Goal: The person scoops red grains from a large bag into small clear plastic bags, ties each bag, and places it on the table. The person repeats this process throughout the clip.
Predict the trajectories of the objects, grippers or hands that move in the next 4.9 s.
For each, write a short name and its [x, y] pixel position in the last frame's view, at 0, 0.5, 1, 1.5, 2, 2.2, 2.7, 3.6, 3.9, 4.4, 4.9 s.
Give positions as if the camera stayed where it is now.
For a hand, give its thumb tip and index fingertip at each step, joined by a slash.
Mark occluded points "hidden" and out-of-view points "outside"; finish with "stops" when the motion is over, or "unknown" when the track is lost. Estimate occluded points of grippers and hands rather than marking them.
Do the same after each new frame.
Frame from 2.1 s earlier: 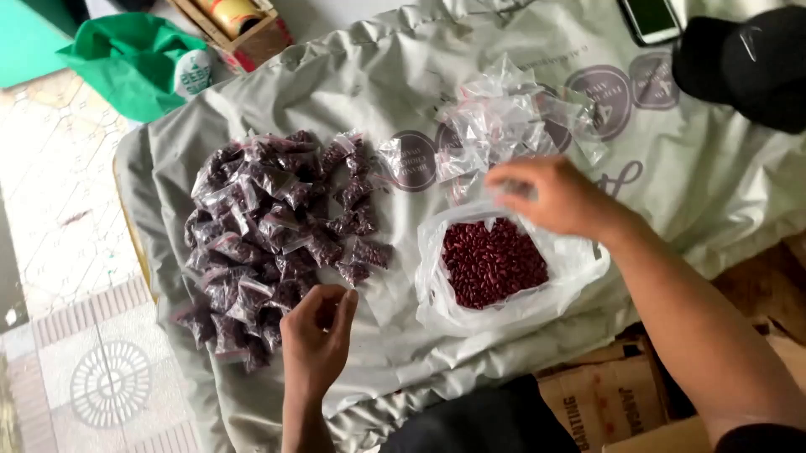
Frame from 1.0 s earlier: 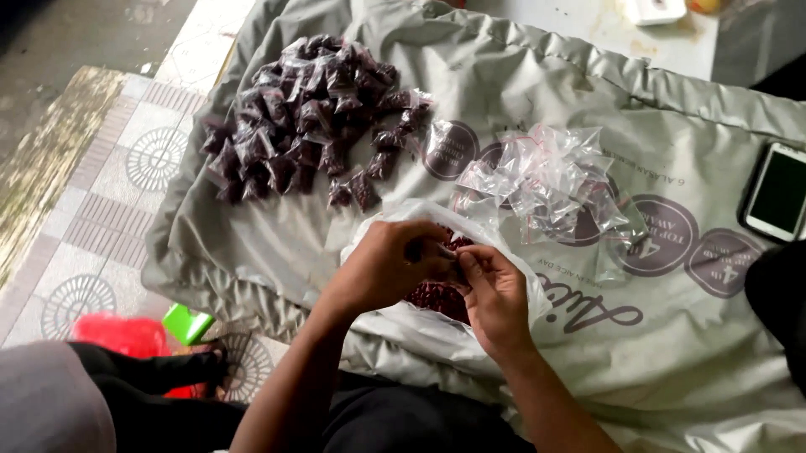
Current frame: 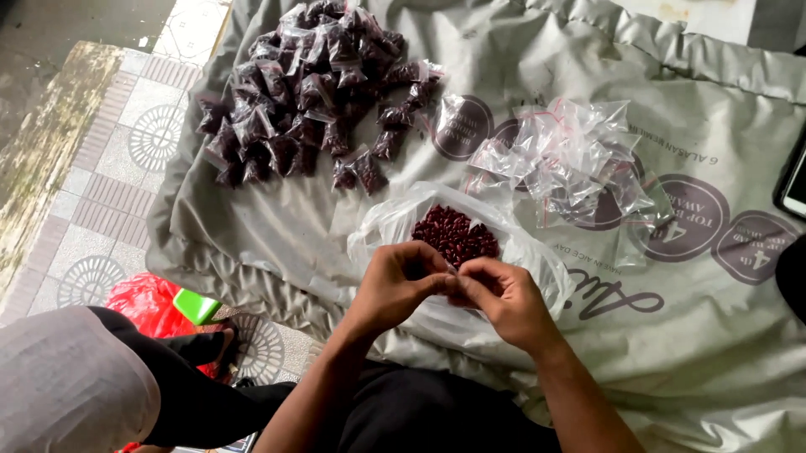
small clear bag of red beans: [455, 279] [463, 259] [486, 253] [517, 207] hidden hidden hidden hidden hidden hidden hidden
small clear bag of red beans: [336, 136] [336, 136] [336, 136] [336, 136] [336, 136] [321, 132] [458, 242] [469, 276] [461, 280] [466, 246] [475, 257]
left hand: [465, 282]/[454, 270] [432, 248]/[446, 229] [394, 169]/[392, 162] [399, 151]/[391, 156] [347, 143]/[338, 159] [355, 138]/[323, 144] [443, 278]/[430, 244] [467, 279]/[461, 287] [451, 263]/[445, 279] [414, 242]/[417, 259] [390, 247]/[389, 261]
right hand: [452, 279]/[448, 283] [455, 271]/[454, 245] [527, 245]/[516, 269] [503, 220]/[504, 196] [573, 224]/[607, 198] [576, 262]/[594, 246] [466, 298]/[484, 226] [459, 266]/[456, 271] [440, 290]/[446, 264] [479, 257]/[469, 247] [487, 265]/[502, 269]

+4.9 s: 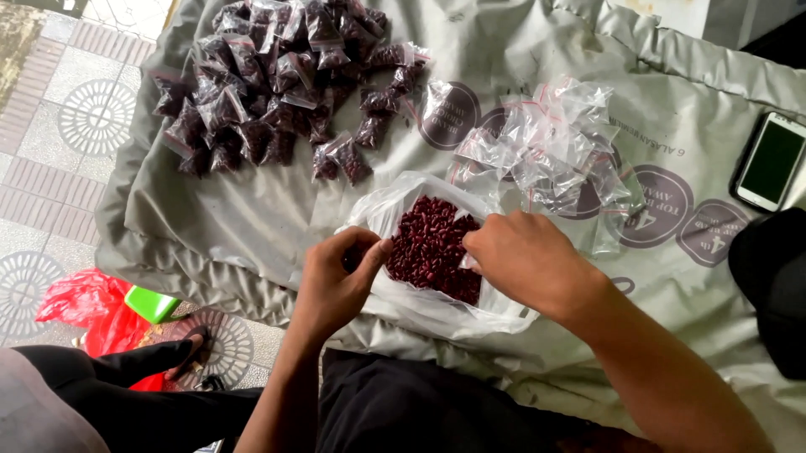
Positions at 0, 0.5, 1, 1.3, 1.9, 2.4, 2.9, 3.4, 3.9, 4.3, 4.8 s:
small clear bag of red beans: [351, 161] [351, 161] [351, 161] [328, 131] [456, 266] [464, 281] [470, 277] [464, 276] [452, 283] [445, 273] [451, 276]
left hand: [390, 241]/[387, 256] [366, 227]/[365, 238] [347, 148]/[331, 136] [334, 144]/[331, 143] [435, 254]/[436, 243] [450, 284]/[452, 282] [458, 288]/[450, 294] [457, 279]/[460, 282] [455, 293]/[450, 291] [444, 281]/[442, 283] [447, 283]/[443, 284]
right hand: [484, 257]/[499, 261] [490, 258]/[475, 256] [509, 222]/[535, 167] [489, 249]/[509, 215] [410, 289]/[433, 256] [448, 266]/[463, 280] [441, 287]/[470, 280] [438, 266]/[451, 271] [447, 272]/[441, 293] [464, 272]/[464, 295] [471, 278]/[469, 297]

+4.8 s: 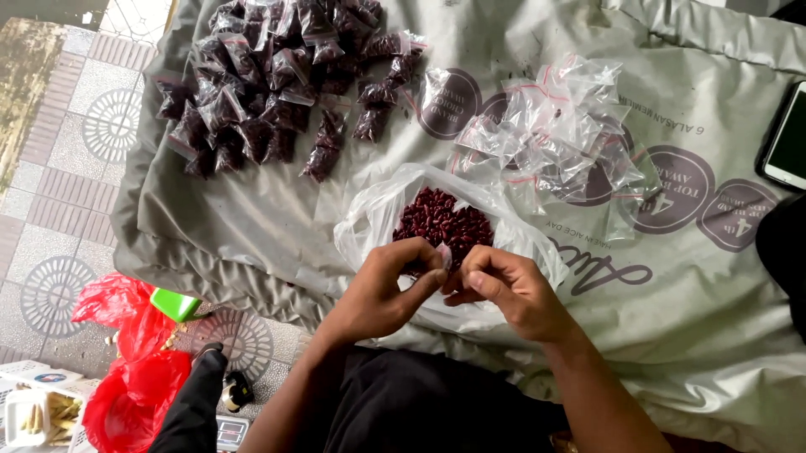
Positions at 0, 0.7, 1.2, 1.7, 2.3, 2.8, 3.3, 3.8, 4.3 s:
small clear bag of red beans: [447, 268] [448, 267] [449, 282] [459, 273] [466, 232] [461, 257] [462, 225] hidden hidden
small clear bag of red beans: [331, 127] [331, 127] [331, 127] [331, 127] [331, 127] [331, 127] [331, 127] [318, 139] [387, 254]
left hand: [443, 275]/[439, 276] [453, 292]/[444, 283] [427, 277]/[423, 281] [428, 275]/[437, 265] [326, 267]/[337, 260] [309, 245]/[318, 239] [290, 148]/[295, 153] [329, 157]/[327, 132] [388, 260]/[377, 275]
right hand: [466, 269]/[465, 289] [448, 276]/[444, 293] [459, 291]/[473, 307] [446, 287]/[448, 254] [477, 248]/[484, 232] [466, 269]/[486, 268] [464, 230]/[452, 222] [402, 228]/[403, 219] [424, 263]/[431, 262]

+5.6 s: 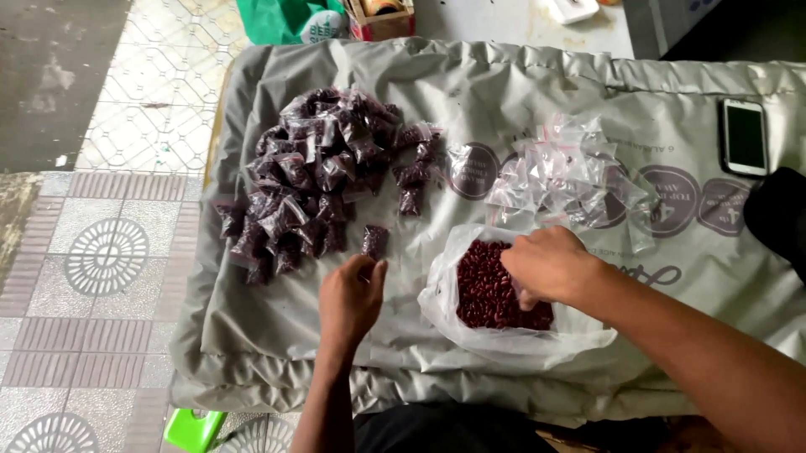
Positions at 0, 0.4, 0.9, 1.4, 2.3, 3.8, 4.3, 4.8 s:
small clear bag of red beans: [523, 289] [507, 281] [527, 280] [520, 284] [505, 287] hidden hidden hidden
small clear bag of red beans: [374, 242] [374, 242] [374, 242] [374, 242] [374, 242] [392, 265] [511, 306] [516, 309]
left hand: [385, 265]/[379, 273] [390, 257]/[387, 266] [383, 260]/[379, 267] [386, 257]/[378, 270] [382, 257]/[376, 269] [407, 272]/[406, 259] [511, 316]/[510, 314] [488, 313]/[482, 313]
right hand: [525, 311]/[537, 283] [508, 299]/[533, 278] [527, 307]/[554, 284] [524, 307]/[530, 282] [487, 293]/[520, 303] [442, 333]/[463, 272] [484, 305]/[479, 297] [472, 300]/[496, 311]

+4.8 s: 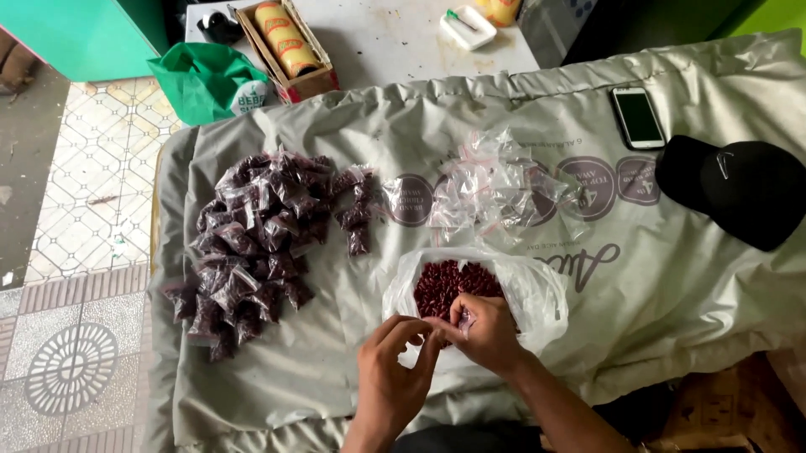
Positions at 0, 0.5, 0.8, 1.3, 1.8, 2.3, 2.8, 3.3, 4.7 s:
small clear bag of red beans: [461, 322] [451, 321] [451, 313] [448, 323] [457, 326] [469, 287] [472, 274] [466, 292] hidden
left hand: [439, 332]/[435, 334] [453, 327]/[453, 329] [432, 311]/[434, 318] [449, 326]/[434, 338] [437, 321]/[436, 332] [405, 314]/[411, 328] [405, 322]/[411, 335] [380, 319]/[387, 319] [323, 234]/[346, 239]
right hand: [430, 323]/[456, 328] [451, 315]/[457, 328] [432, 334]/[433, 298] [448, 322]/[454, 338] [441, 340]/[439, 321] [476, 304]/[493, 301] [501, 281]/[497, 298] [448, 305]/[490, 311] [463, 304]/[448, 289]

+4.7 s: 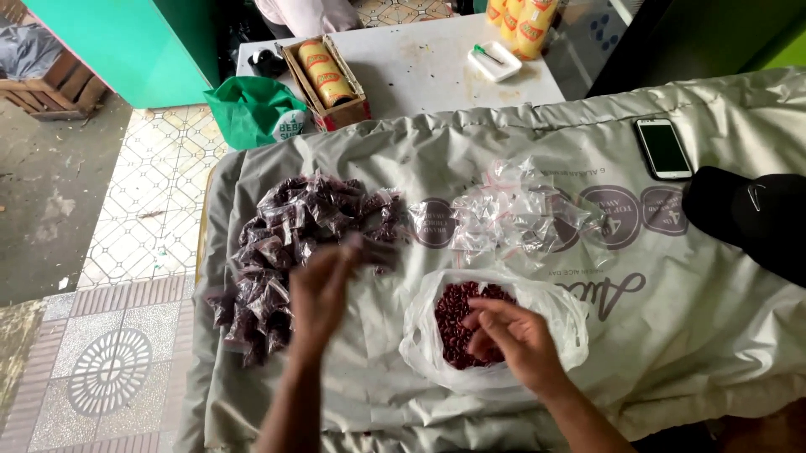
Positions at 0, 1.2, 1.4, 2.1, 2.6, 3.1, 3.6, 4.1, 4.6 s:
small clear bag of red beans: [371, 253] [485, 340] [480, 325] [484, 313] [494, 318] [493, 326] [491, 324] [474, 326] [481, 323]
left hand: [355, 250]/[375, 256] [480, 343]/[476, 336] [477, 318]/[479, 318] [451, 412]/[457, 398] [468, 359]/[478, 369] [462, 360]/[458, 366] [441, 363]/[429, 366] [467, 339]/[477, 332] [485, 338]/[481, 298]
right hand: [483, 323]/[469, 308] [477, 336]/[496, 353] [479, 330]/[495, 336] [471, 329]/[488, 310] [490, 340]/[506, 323] [516, 324]/[508, 330] [511, 320]/[508, 333] [504, 330]/[495, 336] [491, 330]/[492, 325]

